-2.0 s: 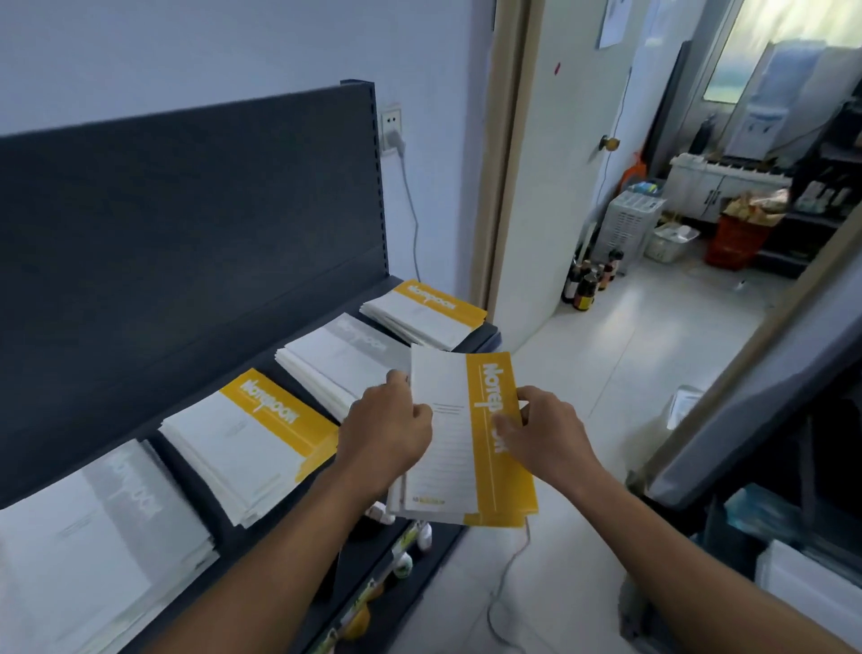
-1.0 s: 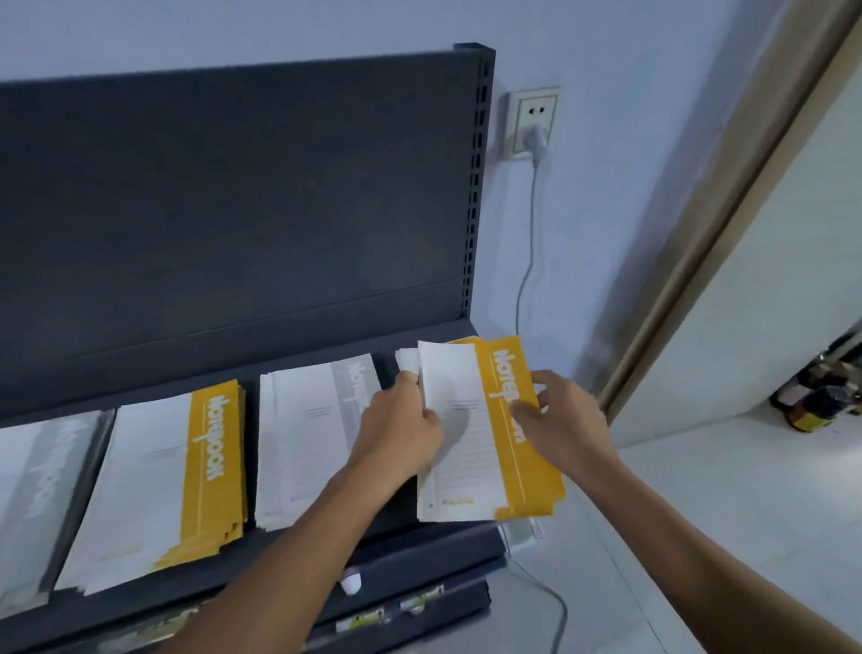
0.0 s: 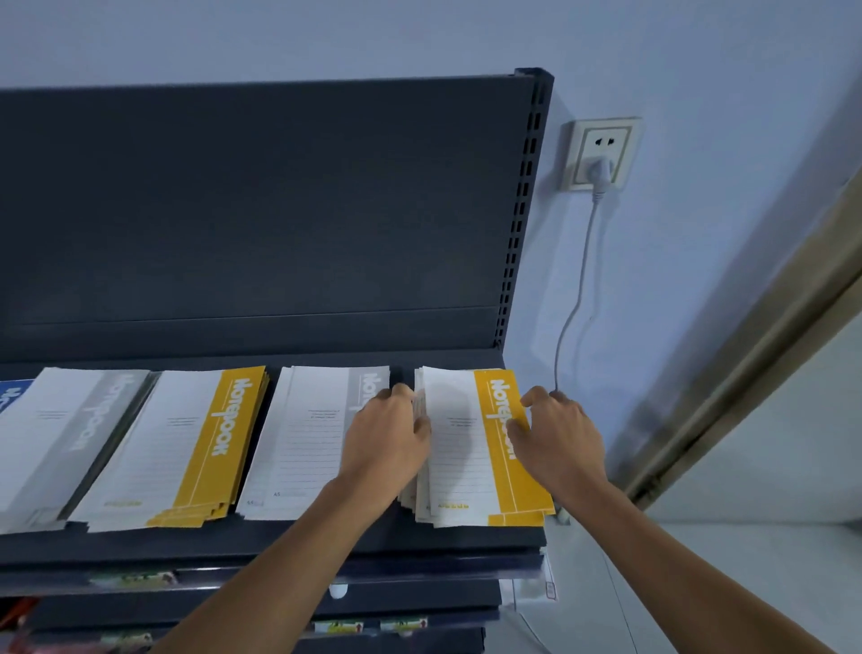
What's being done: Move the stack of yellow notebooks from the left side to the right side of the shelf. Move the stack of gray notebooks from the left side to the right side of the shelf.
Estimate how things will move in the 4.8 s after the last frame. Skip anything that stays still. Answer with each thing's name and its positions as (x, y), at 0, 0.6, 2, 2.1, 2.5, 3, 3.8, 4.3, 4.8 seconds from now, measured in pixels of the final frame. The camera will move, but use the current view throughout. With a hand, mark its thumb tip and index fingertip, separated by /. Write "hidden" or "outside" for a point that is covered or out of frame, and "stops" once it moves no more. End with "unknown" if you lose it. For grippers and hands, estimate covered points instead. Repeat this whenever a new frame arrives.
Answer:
thin stack of yellow notebooks: (478, 445) (449, 431) hidden hidden hidden hidden hidden hidden hidden
left hand: (421, 410)/(412, 397) (154, 435)/(159, 420) outside outside outside outside outside outside outside
right hand: (517, 411)/(526, 401) (217, 418)/(218, 407) outside outside outside outside outside outside outside

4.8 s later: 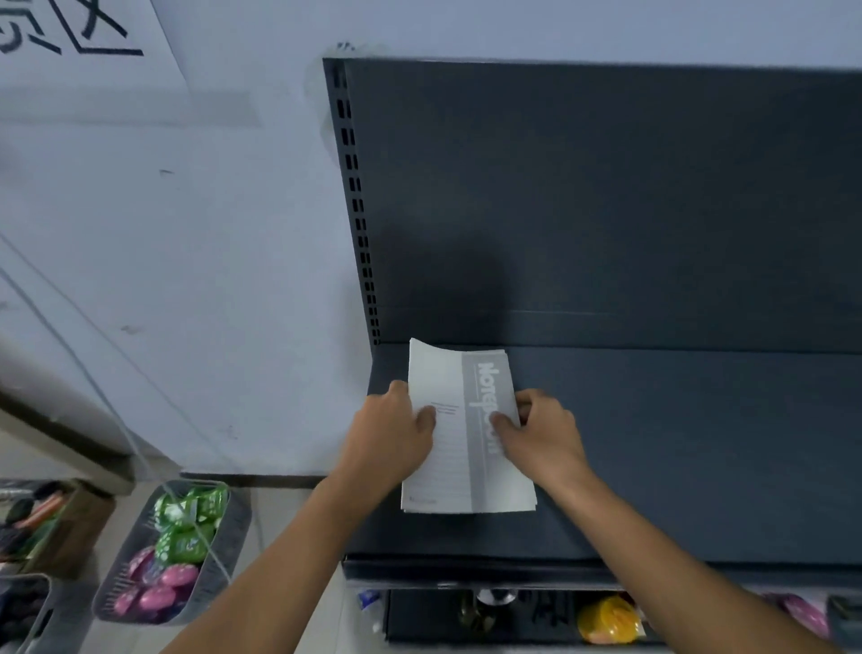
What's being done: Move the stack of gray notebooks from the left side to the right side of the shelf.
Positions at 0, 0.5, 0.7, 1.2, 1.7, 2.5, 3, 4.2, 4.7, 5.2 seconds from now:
thin stack of gray notebooks: (465, 430) (606, 461) (737, 515) outside outside outside outside outside outside hidden
left hand: (425, 400)/(409, 404) (560, 407)/(541, 402) (694, 450)/(670, 437) outside outside outside outside outside outside outside
right hand: (497, 411)/(504, 410) (653, 447)/(660, 451) (805, 511)/(805, 501) outside outside outside outside outside outside outside

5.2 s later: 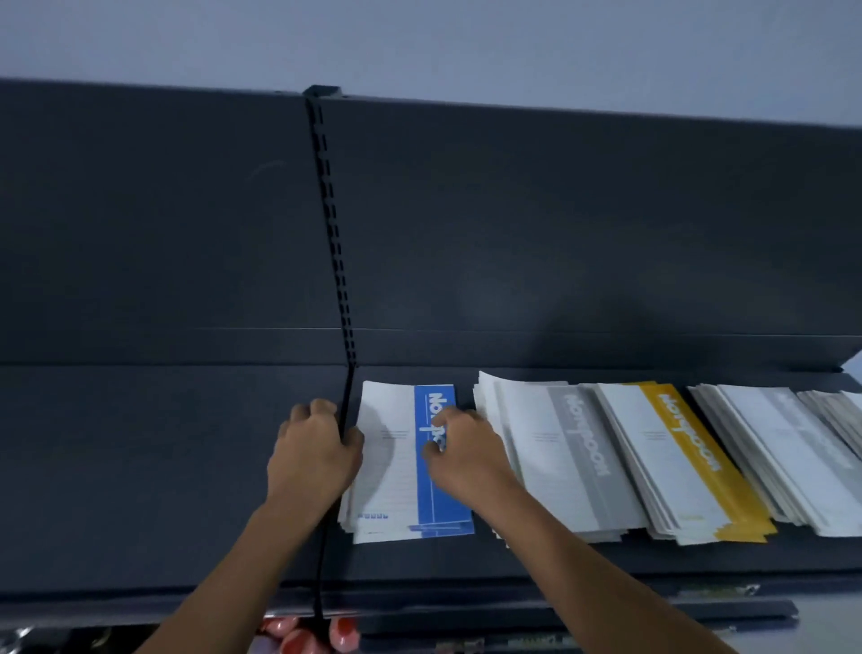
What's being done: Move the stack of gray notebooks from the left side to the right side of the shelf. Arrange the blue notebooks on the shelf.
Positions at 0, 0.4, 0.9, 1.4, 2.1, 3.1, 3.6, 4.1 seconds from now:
stack of blue notebooks: (407, 458) (404, 459) (402, 452) (404, 424) (409, 429) (395, 472) stops
left hand: (351, 426)/(332, 416) (377, 430)/(355, 429) (369, 418)/(366, 423) (375, 417)/(365, 385) (372, 422)/(370, 411) (360, 440)/(340, 442) (509, 425)/(469, 406) (537, 445)/(514, 441)
right hand: (429, 434)/(434, 412) (428, 449)/(439, 432) (427, 442)/(438, 420) (435, 420)/(449, 396) (437, 435)/(453, 405) (435, 452)/(437, 460) (580, 420)/(585, 405) (586, 455)/(587, 440)

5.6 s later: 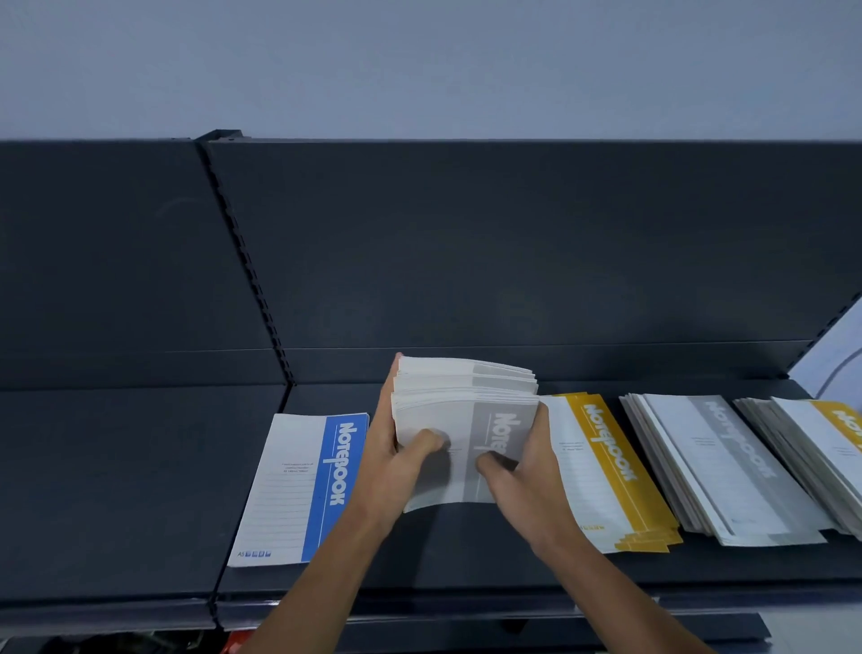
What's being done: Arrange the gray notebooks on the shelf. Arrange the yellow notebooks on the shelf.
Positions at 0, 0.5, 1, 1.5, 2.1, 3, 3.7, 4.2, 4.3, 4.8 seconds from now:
stack of gray notebooks: (465, 434) (470, 430) (471, 430) (460, 457) (447, 480) (434, 481) stops
stack of yellow notebooks: (606, 469) (606, 469) (606, 469) (606, 469) (606, 469) (584, 471) (586, 464) (615, 422) (618, 435) (635, 445)
left hand: (443, 440)/(409, 367) (454, 446)/(419, 374) (452, 445)/(421, 381) (441, 423)/(415, 426) (431, 443)/(397, 452) (571, 447)/(529, 410) (581, 445)/(557, 444) (592, 437)/(574, 401) (600, 447)/(583, 401) (636, 451)/(570, 383)
right hand: (477, 456)/(504, 404) (478, 454)/(510, 398) (486, 450)/(513, 396) (479, 446)/(497, 423) (460, 464)/(468, 464) (608, 459)/(614, 423) (616, 465)/(620, 437) (650, 435)/(675, 393) (648, 449)/(673, 410) (648, 466)/(675, 415)

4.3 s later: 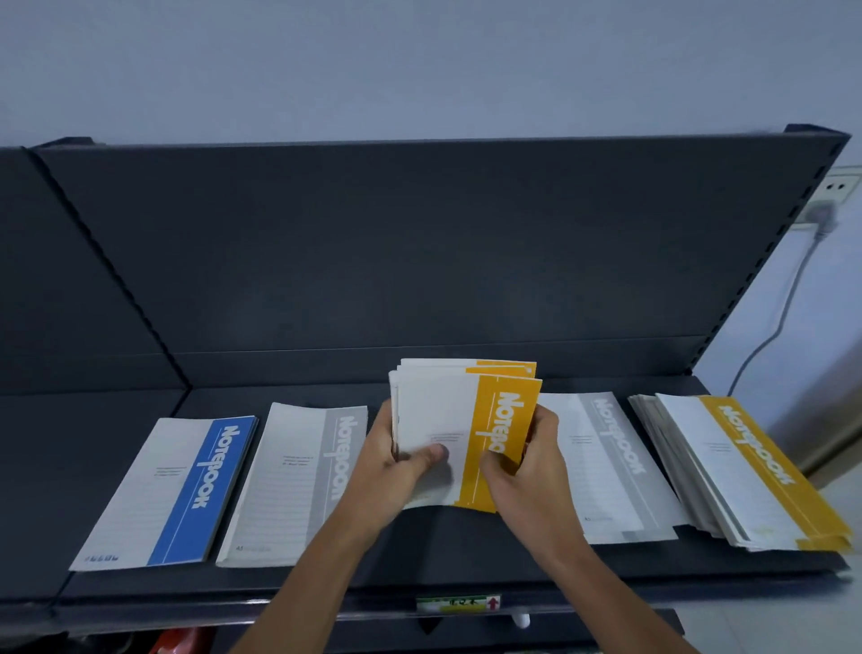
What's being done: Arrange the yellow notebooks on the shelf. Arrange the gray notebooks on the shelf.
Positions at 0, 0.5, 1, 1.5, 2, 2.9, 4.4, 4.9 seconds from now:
stack of yellow notebooks: (462, 434) (469, 447) (466, 445) (450, 471) (450, 474) (438, 476) stops
stack of gray notebooks: (606, 465) (606, 465) (606, 465) (606, 465) (606, 465) (584, 466) (628, 446) (631, 443)
left hand: (442, 446)/(426, 401) (462, 450)/(414, 383) (438, 445)/(414, 404) (425, 442)/(399, 441) (428, 445)/(398, 432) (569, 450)/(523, 431) (646, 475)/(577, 399) (625, 450)/(582, 395)
right hand: (485, 448)/(510, 409) (486, 465)/(507, 413) (481, 462)/(512, 414) (473, 464)/(481, 467) (472, 465)/(483, 465) (613, 462)/(624, 438) (638, 470)/(674, 422) (646, 477)/(678, 426)

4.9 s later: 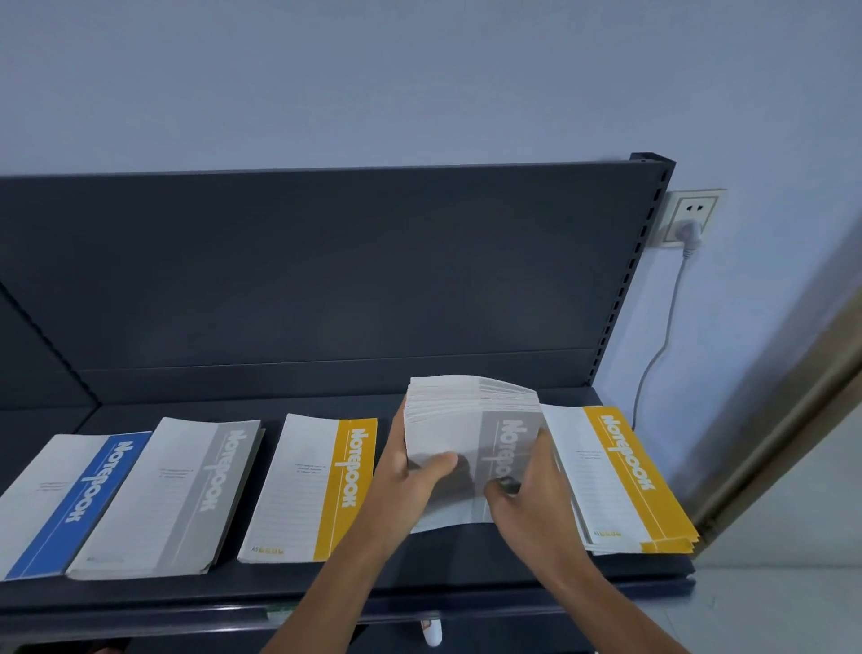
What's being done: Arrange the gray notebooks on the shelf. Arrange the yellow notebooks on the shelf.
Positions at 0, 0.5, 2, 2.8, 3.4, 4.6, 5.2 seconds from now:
stack of gray notebooks: (471, 449) (471, 471) (440, 483) stops
stack of yellow notebooks: (620, 476) (620, 476) (606, 479) (618, 416) (629, 435) (600, 471) (587, 471)
left hand: (457, 456)/(433, 404) (453, 447)/(427, 451) (580, 453)/(536, 438) (589, 434)/(570, 399) (609, 443)/(570, 387) (570, 453)/(534, 444) (522, 438)/(507, 411)
right hand: (487, 483)/(505, 431) (496, 466)/(498, 448) (627, 455)/(646, 448) (644, 431)/(651, 396) (640, 450)/(664, 395) (624, 460)/(632, 465) (577, 441)/(575, 412)

